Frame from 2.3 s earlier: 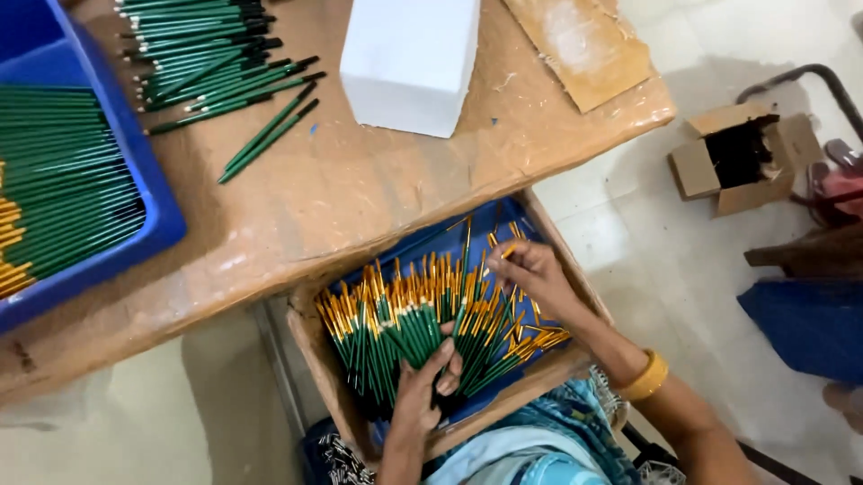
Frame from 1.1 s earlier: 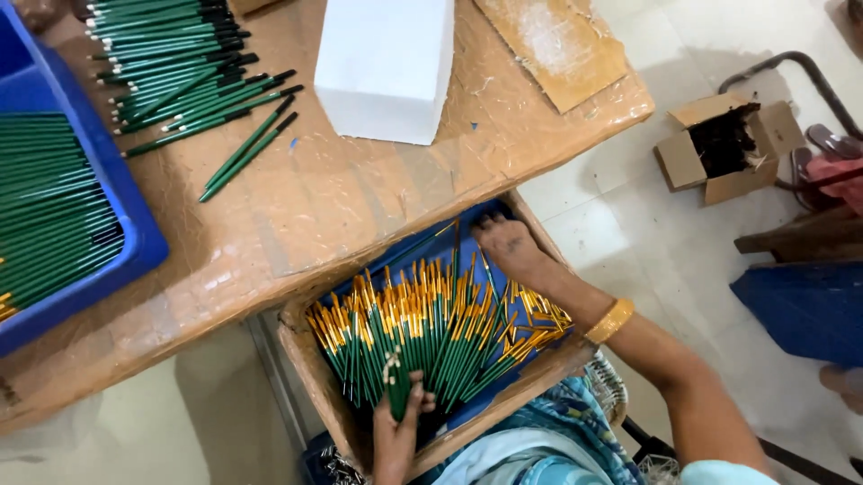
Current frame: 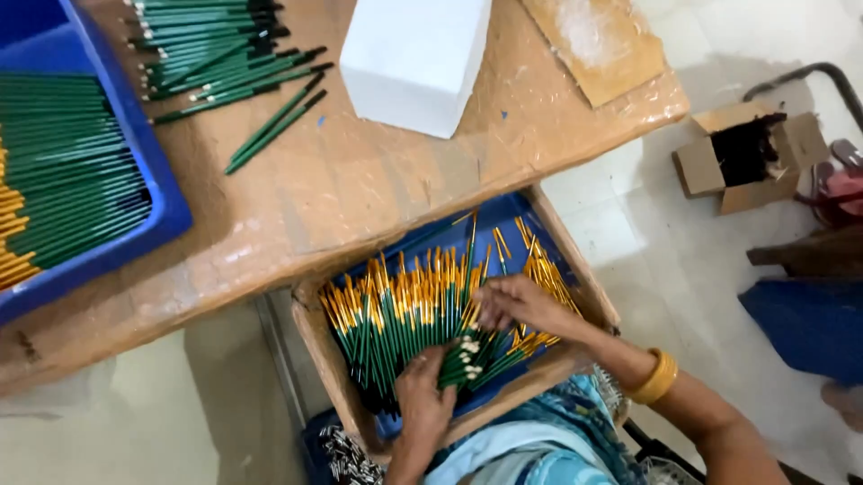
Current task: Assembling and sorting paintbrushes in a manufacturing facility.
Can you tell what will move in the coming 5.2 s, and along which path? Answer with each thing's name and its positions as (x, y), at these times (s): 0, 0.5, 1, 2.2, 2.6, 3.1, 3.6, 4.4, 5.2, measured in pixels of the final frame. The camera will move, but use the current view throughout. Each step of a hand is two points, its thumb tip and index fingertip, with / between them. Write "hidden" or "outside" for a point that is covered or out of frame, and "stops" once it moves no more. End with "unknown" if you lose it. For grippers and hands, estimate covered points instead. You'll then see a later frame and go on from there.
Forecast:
small bunch of green brush handles: (460, 362) (390, 361) (417, 340) (411, 331) (422, 329) (426, 363) (417, 343) (416, 370) (422, 339)
left hand: (450, 382)/(453, 347) (418, 359)/(417, 347) (449, 345)/(456, 327) (442, 337)/(441, 322) (450, 338)/(459, 326) (431, 364)/(425, 348) (446, 347)/(448, 331) (435, 372)/(433, 358) (451, 344)/(456, 330)
right hand: (481, 298)/(481, 306) (489, 238)/(495, 233) (488, 269)/(485, 278) (501, 219)/(506, 211) (492, 270)/(484, 279) (486, 260)/(485, 253) (478, 274)/(475, 277) (521, 240)/(517, 227) (491, 273)/(488, 278)

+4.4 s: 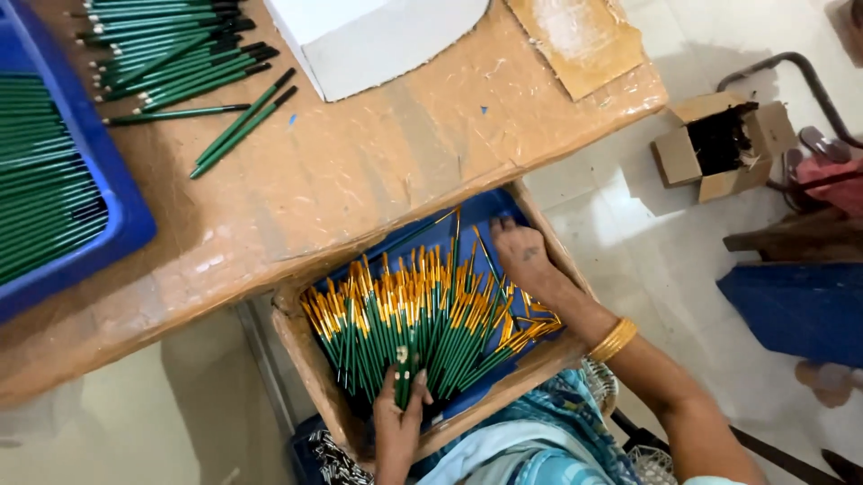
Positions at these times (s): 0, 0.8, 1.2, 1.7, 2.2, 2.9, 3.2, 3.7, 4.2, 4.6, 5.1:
small bunch of green brush handles: (403, 375) (408, 344) (444, 363) (392, 376) (424, 341) (450, 357) (383, 358) (407, 353) (433, 365) (385, 371) (411, 339)
left hand: (423, 376)/(420, 361) (438, 349)/(444, 334) (440, 378)/(436, 342) (413, 382)/(412, 365) (454, 349)/(455, 319) (441, 375)/(449, 334) (406, 369)/(409, 355) (437, 351)/(452, 333) (432, 376)/(435, 343) (406, 379)/(406, 364) (428, 352)/(437, 337)
right hand: (507, 237)/(502, 224) (478, 274)/(475, 279) (472, 297)/(475, 304) (512, 251)/(507, 242) (492, 272)/(484, 275) (467, 297)/(472, 306) (488, 232)/(488, 225) (463, 279)/(459, 287) (455, 300)/(457, 306) (500, 240)/(496, 232) (459, 289)/(456, 293)

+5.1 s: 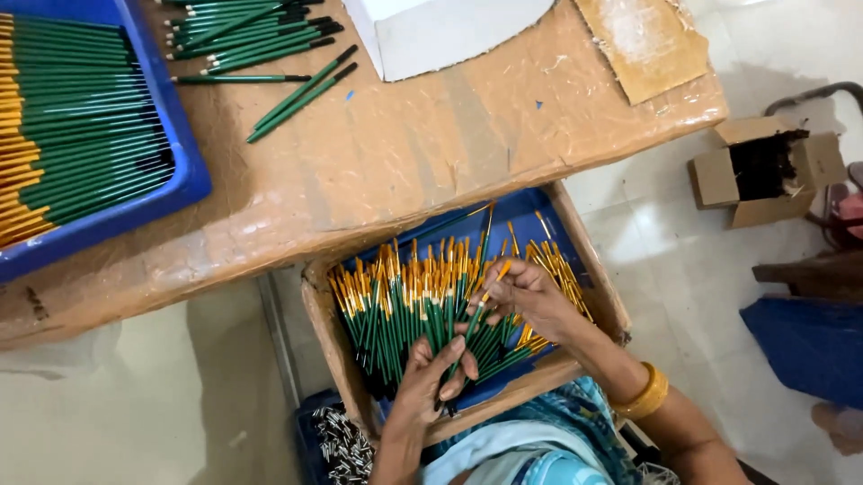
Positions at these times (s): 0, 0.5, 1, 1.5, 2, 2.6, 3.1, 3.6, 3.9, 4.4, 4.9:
small bunch of green brush handles: (440, 327) (420, 356) (411, 354) (402, 352) (432, 338) (442, 354) (418, 341) (446, 331) (423, 352) (432, 340) (443, 339)
left hand: (455, 341)/(465, 329) (420, 357)/(422, 341) (423, 363)/(430, 351) (418, 359)/(421, 358) (451, 349)/(464, 336) (438, 359)/(439, 334) (435, 353)/(431, 329) (474, 343)/(477, 329) (428, 359)/(427, 344) (445, 357)/(446, 334) (471, 346)/(477, 331)
right hand: (493, 283)/(490, 287) (530, 260)/(529, 255) (531, 254)/(536, 242) (530, 245)/(524, 229) (497, 277)/(493, 280) (505, 290)/(502, 295) (511, 242)/(520, 244) (498, 291)/(496, 294) (518, 278)/(516, 271) (516, 252)/(521, 243) (494, 296)/(492, 299)

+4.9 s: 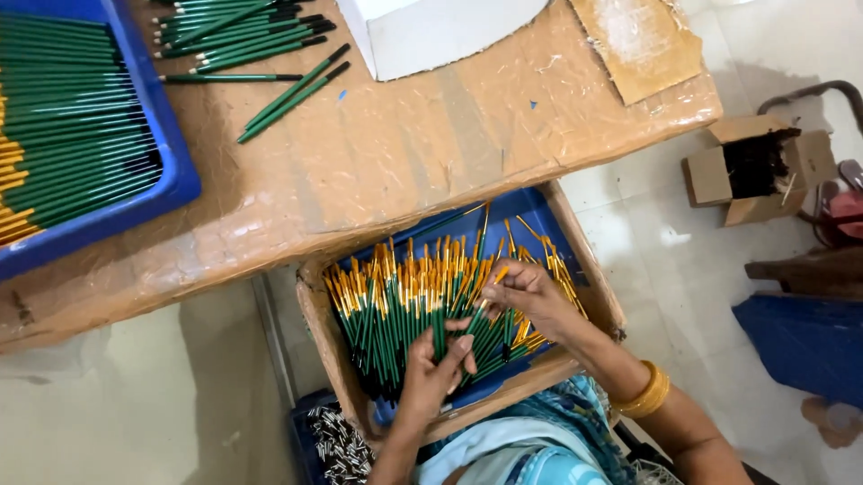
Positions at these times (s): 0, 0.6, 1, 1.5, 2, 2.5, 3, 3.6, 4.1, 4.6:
small bunch of green brush handles: (440, 334) (421, 346) (449, 339) (427, 343) (429, 339) (470, 342) hidden hidden hidden hidden
left hand: (468, 341)/(474, 326) (428, 369)/(431, 349) (457, 345)/(467, 328) (435, 351)/(437, 327) (427, 354)/(417, 328) (457, 356)/(468, 341) (510, 324)/(521, 290) (454, 344)/(462, 304) (471, 376)/(482, 359) (496, 346)/(507, 329)
right hand: (490, 290)/(489, 293) (525, 234)/(524, 229) (503, 272)/(498, 279) (522, 260)/(519, 257) (538, 262)/(528, 251) (500, 290)/(497, 296) (538, 306)/(537, 299) (525, 313)/(510, 304) (509, 285)/(522, 281) (524, 333)/(510, 313)

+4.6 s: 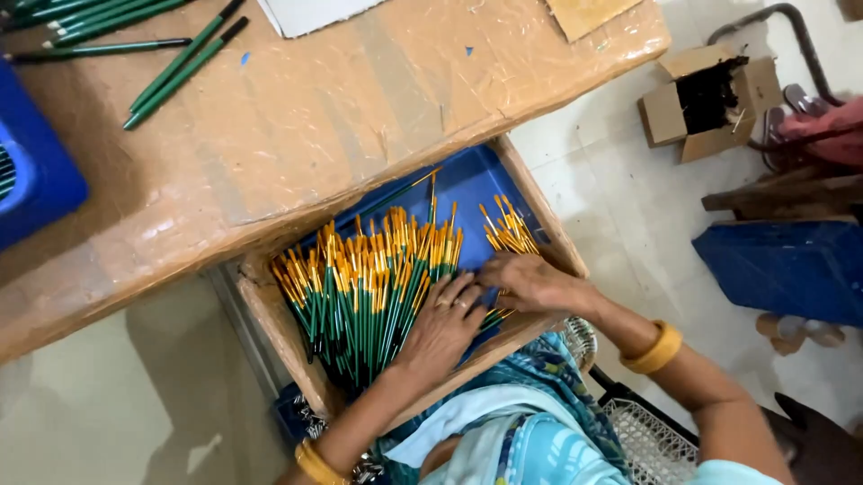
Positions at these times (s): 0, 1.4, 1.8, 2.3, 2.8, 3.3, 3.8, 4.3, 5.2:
white box cover: (317, 13) (317, 13) (317, 13) (317, 13) (317, 13) (317, 13) (317, 13) (317, 13) outside
thick bundle of green brush handles: (88, 16) (88, 16) outside outside (163, 58) outside (358, 52) (313, 85) (478, 39)
left hand: (469, 322)/(479, 303) outside/(442, 455) (176, 204)/(135, 145) (173, 187)/(100, 145) (194, 131)/(53, 95) (408, 45)/outside (392, 58)/outside (379, 72)/(319, 6) outside
right hand: (498, 304)/(482, 286) (193, 66)/(77, 7) outside outside (252, 91)/(221, 38) (339, 59)/outside (352, 107)/(348, 42) (338, 179)/(305, 83) (421, 44)/(452, 45)

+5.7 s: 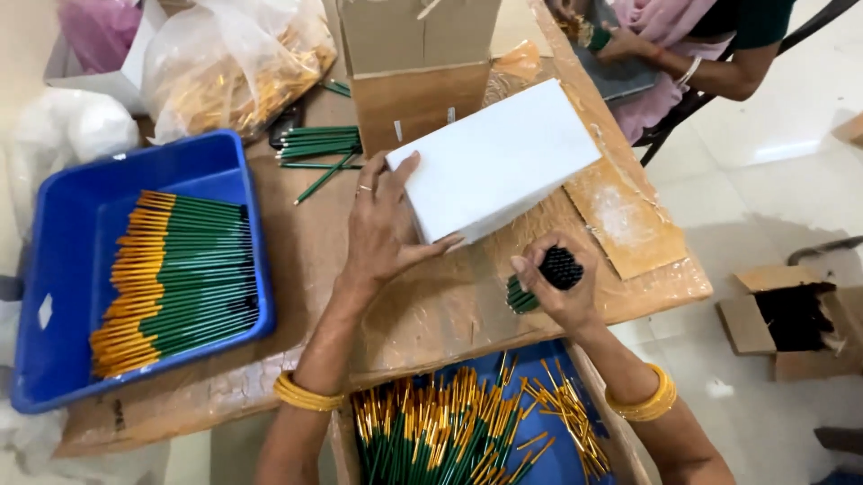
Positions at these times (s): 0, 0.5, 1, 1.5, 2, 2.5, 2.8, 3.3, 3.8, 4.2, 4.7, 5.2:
white box cover: (491, 164) (335, 100) (246, 94) (252, 96) (296, 103) (471, 140) (489, 169) (470, 145) (466, 134) (445, 113) (500, 175) (503, 184)
thick bundle of green brush handles: (545, 278) (561, 171) (503, 141) (497, 145) (495, 144) (629, 120) (625, 158) stops
left hand: (455, 237)/(412, 157) (340, 215)/(283, 213) (313, 206)/(247, 213) (320, 206)/(251, 221) (330, 213)/(276, 218) (410, 198)/(377, 152) (456, 247)/(427, 173) (398, 184)/(390, 157) (389, 176)/(381, 149) (361, 179)/(356, 144) (448, 224)/(429, 171) (468, 242)/(447, 182)
right hand: (516, 261)/(536, 264) (560, 130)/(579, 133) (480, 115)/(501, 118) (472, 120)/(490, 118) (469, 120)/(487, 125) (617, 72)/(637, 83) (604, 128)/(622, 136) (596, 135)/(615, 145) (596, 135)/(614, 144) (597, 133)/(615, 145) (596, 143)/(612, 149) (599, 135)/(617, 145)

